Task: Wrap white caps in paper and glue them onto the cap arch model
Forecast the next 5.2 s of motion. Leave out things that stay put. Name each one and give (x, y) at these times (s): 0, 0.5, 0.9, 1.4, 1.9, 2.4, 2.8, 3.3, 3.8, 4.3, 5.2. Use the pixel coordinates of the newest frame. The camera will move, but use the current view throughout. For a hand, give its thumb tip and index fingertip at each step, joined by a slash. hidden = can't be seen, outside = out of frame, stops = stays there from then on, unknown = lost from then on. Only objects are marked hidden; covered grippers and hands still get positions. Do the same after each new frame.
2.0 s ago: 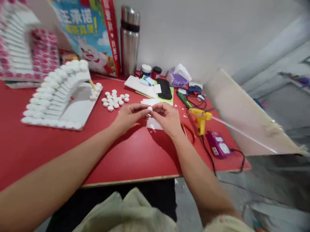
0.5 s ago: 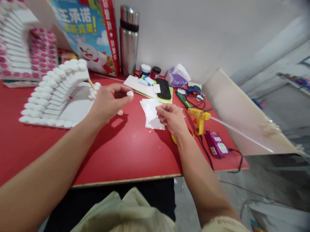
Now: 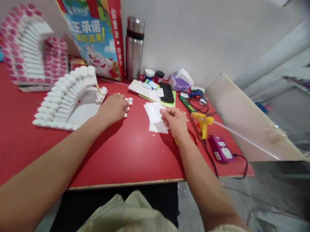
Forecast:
white tissue paper sheet: (155, 117) (155, 117) (155, 117) (155, 117) (155, 112) (155, 117) (154, 117) (171, 109) (148, 112) (144, 111) (144, 114)
left hand: (128, 110)/(125, 112) (128, 106)/(130, 107) (132, 119)/(130, 118) (132, 115)/(130, 113) (136, 113)/(135, 114) (152, 119)/(148, 110) (147, 121)/(147, 107) (151, 112)/(146, 108) (144, 107)/(153, 109) (139, 103)/(149, 103) (141, 106)/(147, 106)
right hand: (160, 109)/(164, 116) (162, 111)/(160, 114) (166, 112)/(165, 112) (162, 115)/(159, 115) (156, 121)/(156, 123) (155, 120)/(156, 122) (159, 117)/(159, 118) (175, 105)/(176, 108) (159, 110)/(160, 116) (169, 102)/(168, 115) (159, 133)/(156, 138)

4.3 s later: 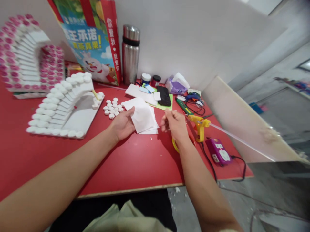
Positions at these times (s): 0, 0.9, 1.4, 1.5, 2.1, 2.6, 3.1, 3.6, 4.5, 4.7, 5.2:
white tissue paper sheet: (141, 115) (141, 118) (146, 118) (147, 119) (157, 127) (154, 121) (153, 129) (154, 130) (153, 129) (152, 129) (155, 130)
left hand: (136, 107)/(146, 107) (138, 110)/(144, 110) (148, 116)/(151, 117) (147, 115)/(149, 117) (141, 116)/(144, 103) (145, 114)/(142, 113) (146, 117)/(143, 115) (140, 114)/(142, 113) (145, 113)/(145, 114) (147, 115)/(146, 115) (147, 116)/(143, 117)
right hand: (165, 106)/(165, 119) (156, 137)/(154, 143) (151, 113)/(153, 114) (152, 113)/(154, 115) (149, 120)/(146, 117) (168, 99)/(151, 112) (151, 118)/(153, 117) (156, 119)/(152, 116) (159, 116)/(153, 116) (156, 112)/(154, 112) (151, 119)/(154, 120)

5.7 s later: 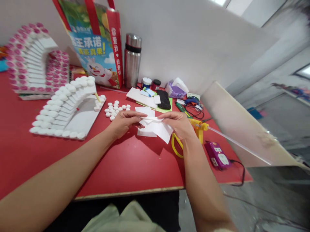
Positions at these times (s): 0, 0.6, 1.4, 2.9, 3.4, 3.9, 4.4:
white tissue paper sheet: (157, 128) (155, 132) (154, 122) (159, 132) (150, 127) (143, 126) (147, 125)
left hand: (144, 119)/(145, 115) (149, 124)/(150, 120) (141, 117)/(141, 114) (147, 124)/(149, 124) (146, 122)/(142, 132) (143, 125)/(140, 128) (144, 123)/(141, 127)
right hand: (162, 121)/(160, 117) (150, 125)/(150, 126) (166, 118)/(159, 117) (149, 123)/(151, 125) (148, 127)/(146, 128) (145, 126)/(142, 125) (147, 125)/(145, 126)

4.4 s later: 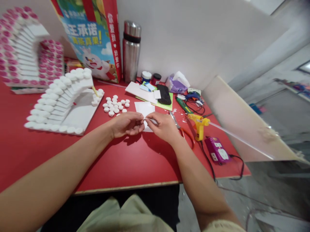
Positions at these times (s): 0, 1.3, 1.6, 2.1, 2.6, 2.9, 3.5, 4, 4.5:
white tissue paper sheet: (147, 121) (146, 119) (149, 120) (159, 134) (159, 134) (159, 138) (156, 134) (159, 138) (158, 138)
left hand: (144, 119)/(141, 122) (143, 117)/(140, 122) (146, 119)/(143, 123) (146, 120)/(143, 125) (146, 118)/(143, 122) (145, 119)/(143, 123) (146, 120)/(148, 123) (147, 116)/(150, 115) (144, 116)/(148, 117)
right hand: (146, 120)/(145, 121) (148, 119)/(145, 121) (148, 119)/(148, 120) (148, 119)/(150, 121) (147, 118)/(150, 120) (148, 119)/(151, 121) (143, 114)/(148, 119) (147, 116)/(148, 119) (146, 116)/(147, 120)

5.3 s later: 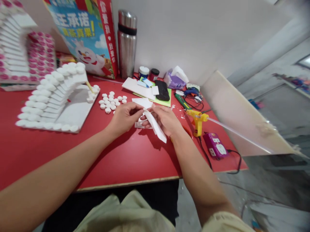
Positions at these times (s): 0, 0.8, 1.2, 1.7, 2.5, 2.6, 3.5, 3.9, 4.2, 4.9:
left hand: (144, 111)/(145, 112) (145, 112)/(144, 113) (143, 110)/(145, 114) (145, 111)/(148, 111) (146, 112)/(147, 112) (146, 112)/(146, 112) (146, 111)/(144, 109) (147, 110)/(144, 110) (147, 110)/(145, 110) (147, 112)/(152, 110)
right hand: (148, 104)/(146, 112) (145, 113)/(148, 115) (143, 111)/(146, 114) (146, 110)/(148, 112) (144, 112)/(148, 113) (145, 113)/(148, 114) (147, 111)/(144, 112) (143, 111)/(145, 111) (144, 110)/(149, 114) (146, 107)/(149, 111)

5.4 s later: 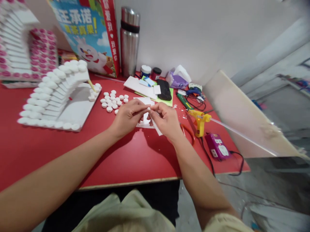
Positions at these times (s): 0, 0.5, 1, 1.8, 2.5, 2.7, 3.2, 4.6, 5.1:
white tissue paper sheet: (156, 126) (160, 120) (160, 122) (151, 115) (152, 107) (151, 111) (151, 115) (147, 109) (147, 106)
right hand: (148, 110)/(149, 113) (161, 98)/(149, 109) (151, 107)/(149, 111) (149, 110)/(151, 115) (150, 107)/(150, 111) (149, 107)/(148, 112) (148, 108)/(148, 111) (148, 108)/(143, 110) (148, 109)/(148, 117)

